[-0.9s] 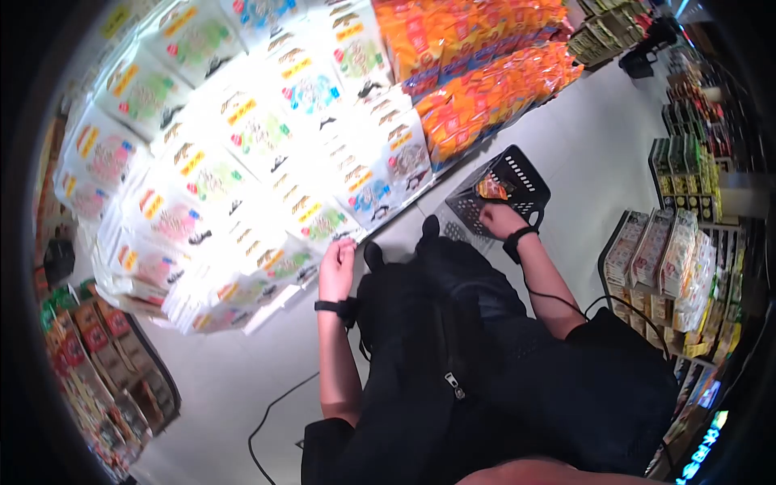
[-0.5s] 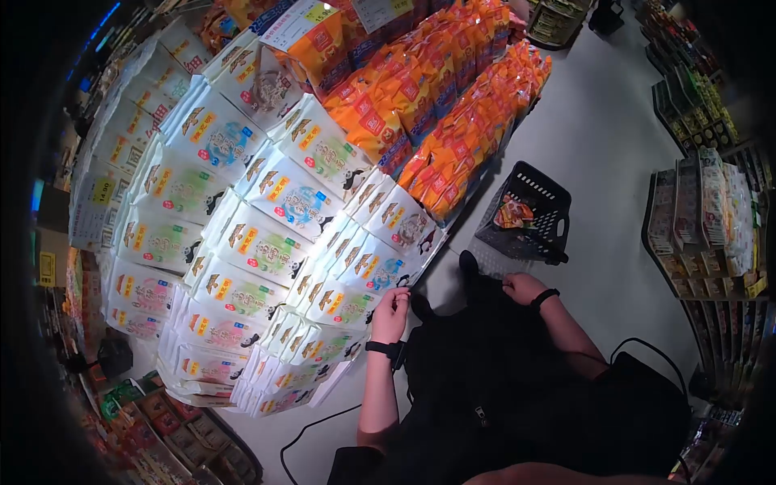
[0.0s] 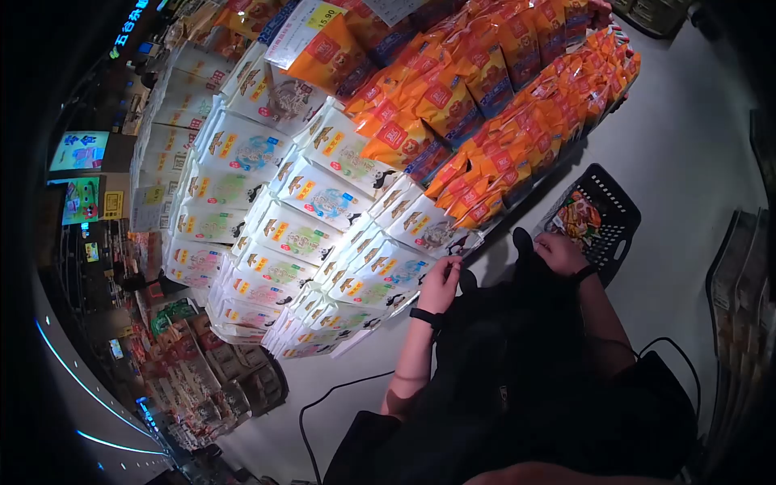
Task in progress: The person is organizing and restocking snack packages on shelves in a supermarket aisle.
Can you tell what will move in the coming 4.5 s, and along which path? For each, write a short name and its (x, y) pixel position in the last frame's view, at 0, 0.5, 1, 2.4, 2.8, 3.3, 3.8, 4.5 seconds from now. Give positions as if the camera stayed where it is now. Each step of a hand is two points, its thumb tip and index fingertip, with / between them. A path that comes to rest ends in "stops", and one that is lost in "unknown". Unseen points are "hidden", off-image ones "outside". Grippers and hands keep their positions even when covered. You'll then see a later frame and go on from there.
orange snack bag with cartoon lion: (446, 110) (446, 110) (444, 106) (446, 68) (480, 188) (497, 202) (485, 214) (468, 235)
left hand: (457, 265)/(459, 260) (402, 125)/(386, 115) (394, 121)/(389, 120) (447, 57)/(440, 58) (511, 179)/(495, 172) (441, 189)/(439, 187) (417, 211)/(415, 211) (441, 214)/(440, 213)
right hand: (537, 248)/(538, 245) (554, 239)/(555, 238) (549, 231)/(550, 229) (553, 215)/(550, 206) (527, 230)/(504, 187) (528, 217)/(506, 201) (510, 241)/(498, 213) (501, 260)/(511, 227)

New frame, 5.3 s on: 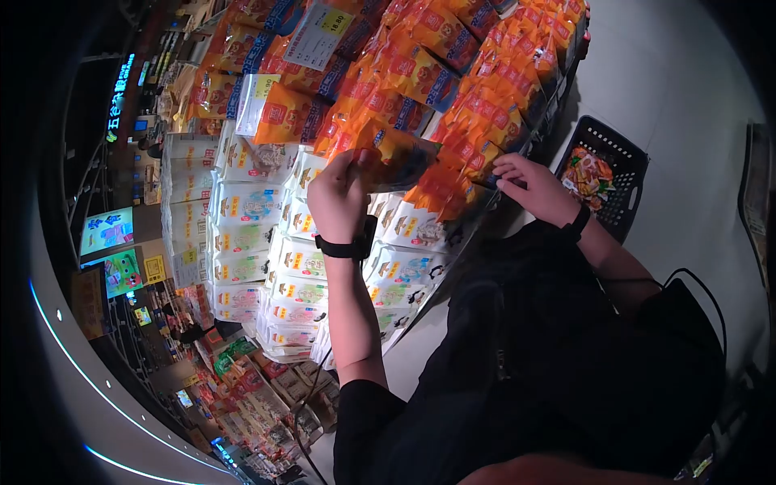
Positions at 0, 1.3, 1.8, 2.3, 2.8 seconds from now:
orange snack bag with cartoon lion: (394, 158) (398, 116) stops
left hand: (363, 158)/(360, 156) (387, 133)/(373, 120) (444, 242)/(446, 238) (420, 270)/(423, 265) (393, 289)/(391, 285)
right hand: (502, 185)/(497, 167) (529, 189)/(526, 184) (563, 213)/(563, 208) (573, 225)/(577, 219) (571, 228)/(581, 218)

